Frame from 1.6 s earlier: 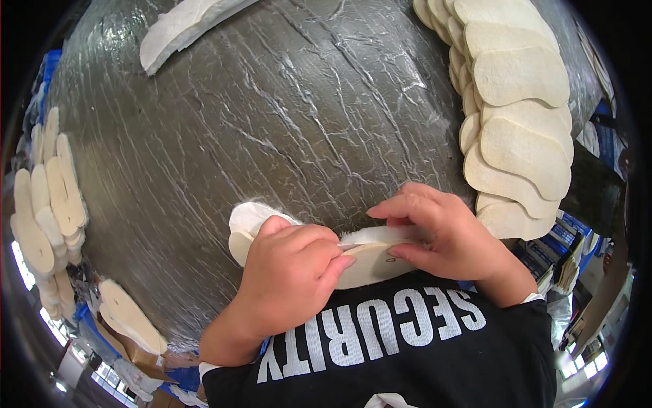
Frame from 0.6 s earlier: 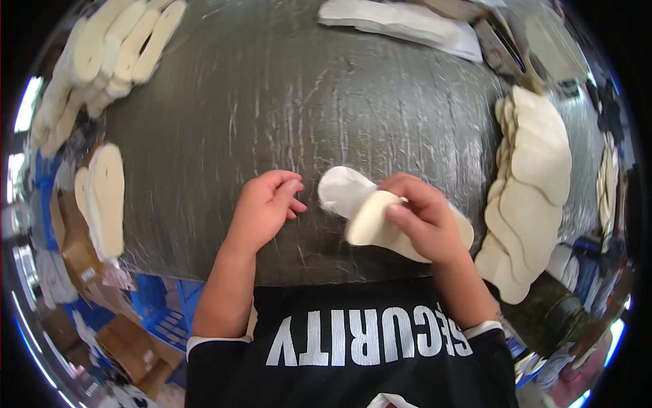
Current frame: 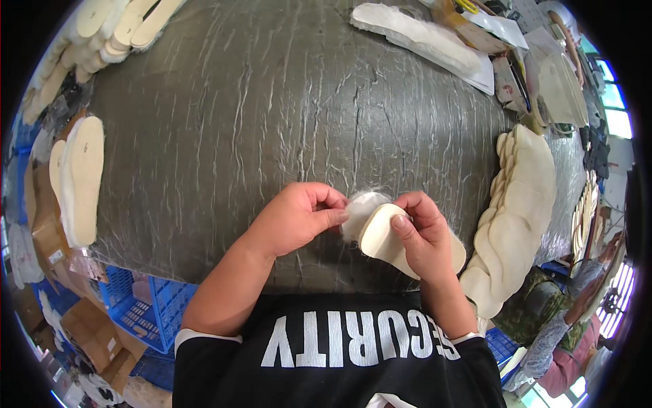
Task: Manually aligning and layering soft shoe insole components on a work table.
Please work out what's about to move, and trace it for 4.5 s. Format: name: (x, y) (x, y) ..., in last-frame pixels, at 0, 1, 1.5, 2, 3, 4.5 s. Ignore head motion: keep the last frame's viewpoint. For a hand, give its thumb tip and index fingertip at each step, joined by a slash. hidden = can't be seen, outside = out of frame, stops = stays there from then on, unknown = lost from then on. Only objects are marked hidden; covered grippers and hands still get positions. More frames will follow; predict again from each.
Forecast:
beige insole with white fur layer: (399, 240) (396, 237) (363, 261) (347, 261) stops
large brown cardboard sheet: hidden (458, 86) (458, 86) (458, 86) outside (547, 31)
batch of white fur insoles: hidden (570, 114) (570, 114) (570, 114) outside outside
left hand: (344, 211)/(344, 213) (352, 226)/(354, 227) (305, 285)/(298, 263) (205, 229)/(220, 185) (187, 133)/(194, 121) (196, 128)/(203, 115)
right hand: (389, 220)/(390, 212) (381, 214)/(385, 204) (329, 250)/(332, 238) (389, 204)/(397, 180) (513, 54)/(510, 38) (558, 89)/(559, 62)

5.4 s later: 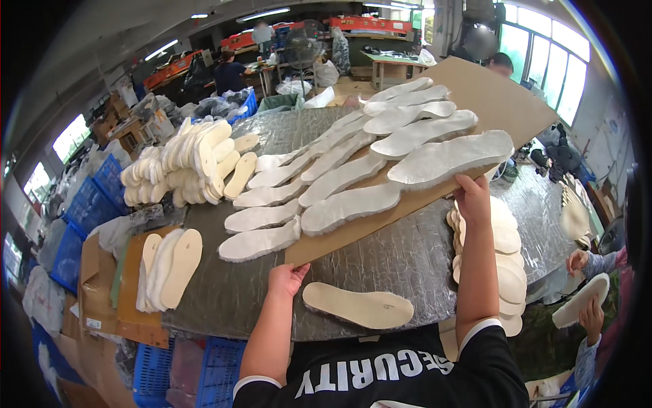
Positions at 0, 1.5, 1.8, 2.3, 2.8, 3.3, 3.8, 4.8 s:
large brown cardboard sheet: (418, 158) (522, 176) (520, 183) (506, 205) (519, 212) (532, 222) (556, 213) hidden
white fur insole: (448, 160) (424, 257) (420, 278) (420, 278) (420, 278) (420, 278) (420, 278) (412, 259)
white fur insole: (423, 134) (397, 205) (394, 221) stops
batch of white fur insoles: (326, 168) (308, 203) stops
left hand: (289, 263)/(293, 255) (406, 292)/(411, 297) (456, 301)/(455, 306) (474, 298)/(474, 303) (486, 323)/(485, 329) (491, 318)/(488, 321) (486, 313)/(486, 314) (377, 258)/(380, 253)
right hand: (457, 175)/(456, 162) (587, 190)/(591, 167) (585, 218)/(591, 200) (541, 237)/(544, 231) (568, 258)/(572, 247) (581, 277)/(588, 266) (589, 277)/(589, 268) (434, 254)/(433, 243)

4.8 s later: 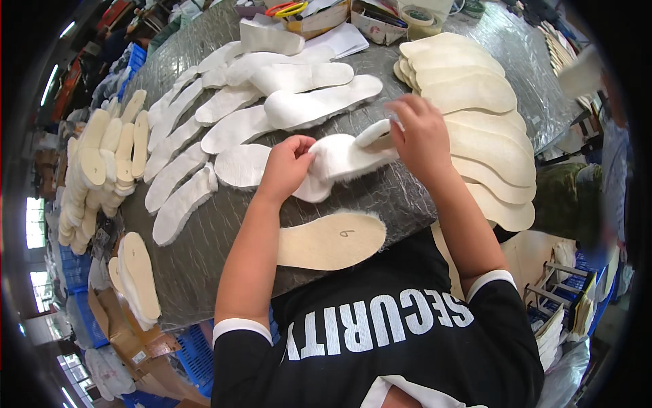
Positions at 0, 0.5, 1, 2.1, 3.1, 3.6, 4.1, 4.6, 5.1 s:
beige insole with white fur layer: (321, 243) (314, 244) (312, 255) (279, 256) (277, 259) (274, 241) (296, 275) (306, 281) (307, 285)
white fur insole: (351, 155) (329, 163) stops
left hand: (313, 157)/(316, 147) (204, 159)/(198, 148) (258, 277)/(253, 254) (231, 280)/(221, 252) (243, 261)/(227, 246) (204, 251)/(195, 247) (270, 288)/(266, 277) (293, 295)/(283, 290) (292, 292)/(289, 289)
right hand: (391, 131)/(382, 117) (365, 235)/(365, 213) (363, 236)/(350, 219) (286, 273)/(251, 226) (257, 254)/(253, 228) (262, 243)/(251, 204) (282, 270)/(254, 269) (287, 270)/(266, 273) (292, 263)/(285, 271)

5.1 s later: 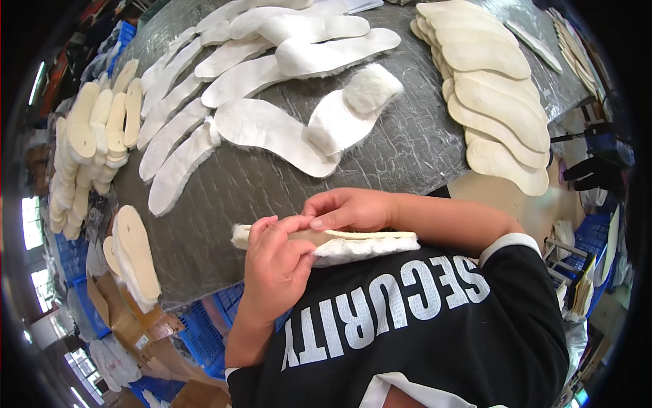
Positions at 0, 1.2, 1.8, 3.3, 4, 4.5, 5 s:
left hand: (312, 253)/(310, 248) (320, 247)/(315, 242) (329, 259)/(333, 256) (309, 236)/(305, 235) (312, 253)/(306, 241) (309, 256)/(300, 247) (304, 249)/(303, 245)
right hand: (311, 220)/(302, 230) (334, 222)/(336, 228) (335, 237)/(337, 229) (347, 242)/(343, 227) (355, 240)/(339, 228) (359, 237)/(343, 225) (363, 236)/(348, 226)

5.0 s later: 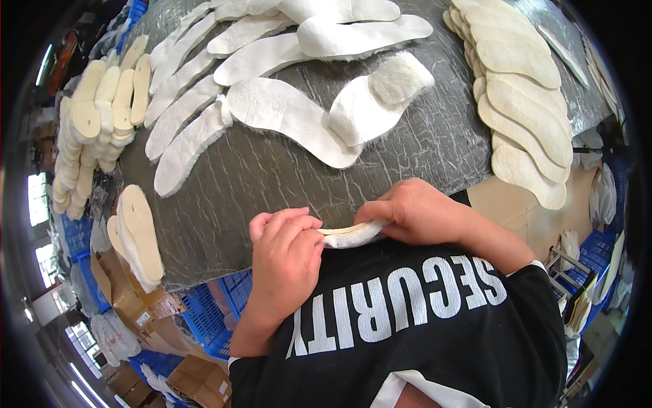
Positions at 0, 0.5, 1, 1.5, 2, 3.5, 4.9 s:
left hand: (316, 243)/(316, 241) (310, 255)/(296, 238) (307, 240)/(305, 236) (324, 246)/(313, 237) (319, 256)/(296, 231) (337, 254)/(312, 217) (313, 224)/(303, 226)
right hand: (379, 234)/(364, 222) (372, 234)/(357, 224) (372, 235)/(358, 226) (366, 240)/(360, 230) (368, 239)/(365, 230) (366, 231)/(353, 222) (358, 234)/(357, 221)

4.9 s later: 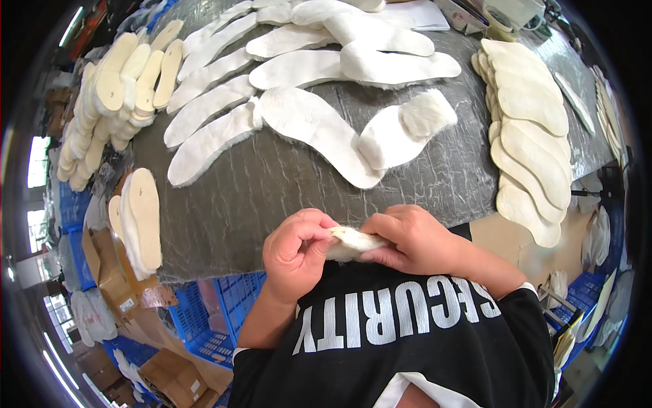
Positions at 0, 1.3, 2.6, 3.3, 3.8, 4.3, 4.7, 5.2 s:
beige insole with white fur layer: (359, 243) (433, 221) (367, 231) (374, 241) (372, 242) (364, 246) (365, 248) (359, 252)
left hand: (334, 236)/(325, 237) (423, 287)/(400, 193) (337, 252)/(323, 234) (341, 230)/(339, 222) (344, 240)/(343, 232) (346, 237)/(348, 231) (348, 235)/(347, 231) (335, 252)/(333, 243)
right hand: (372, 252)/(374, 240) (456, 204)/(453, 186) (417, 220)/(419, 210) (358, 225)/(360, 229) (358, 227)/(364, 230) (361, 230)/(366, 232) (365, 238)/(365, 236) (367, 253)/(364, 244)

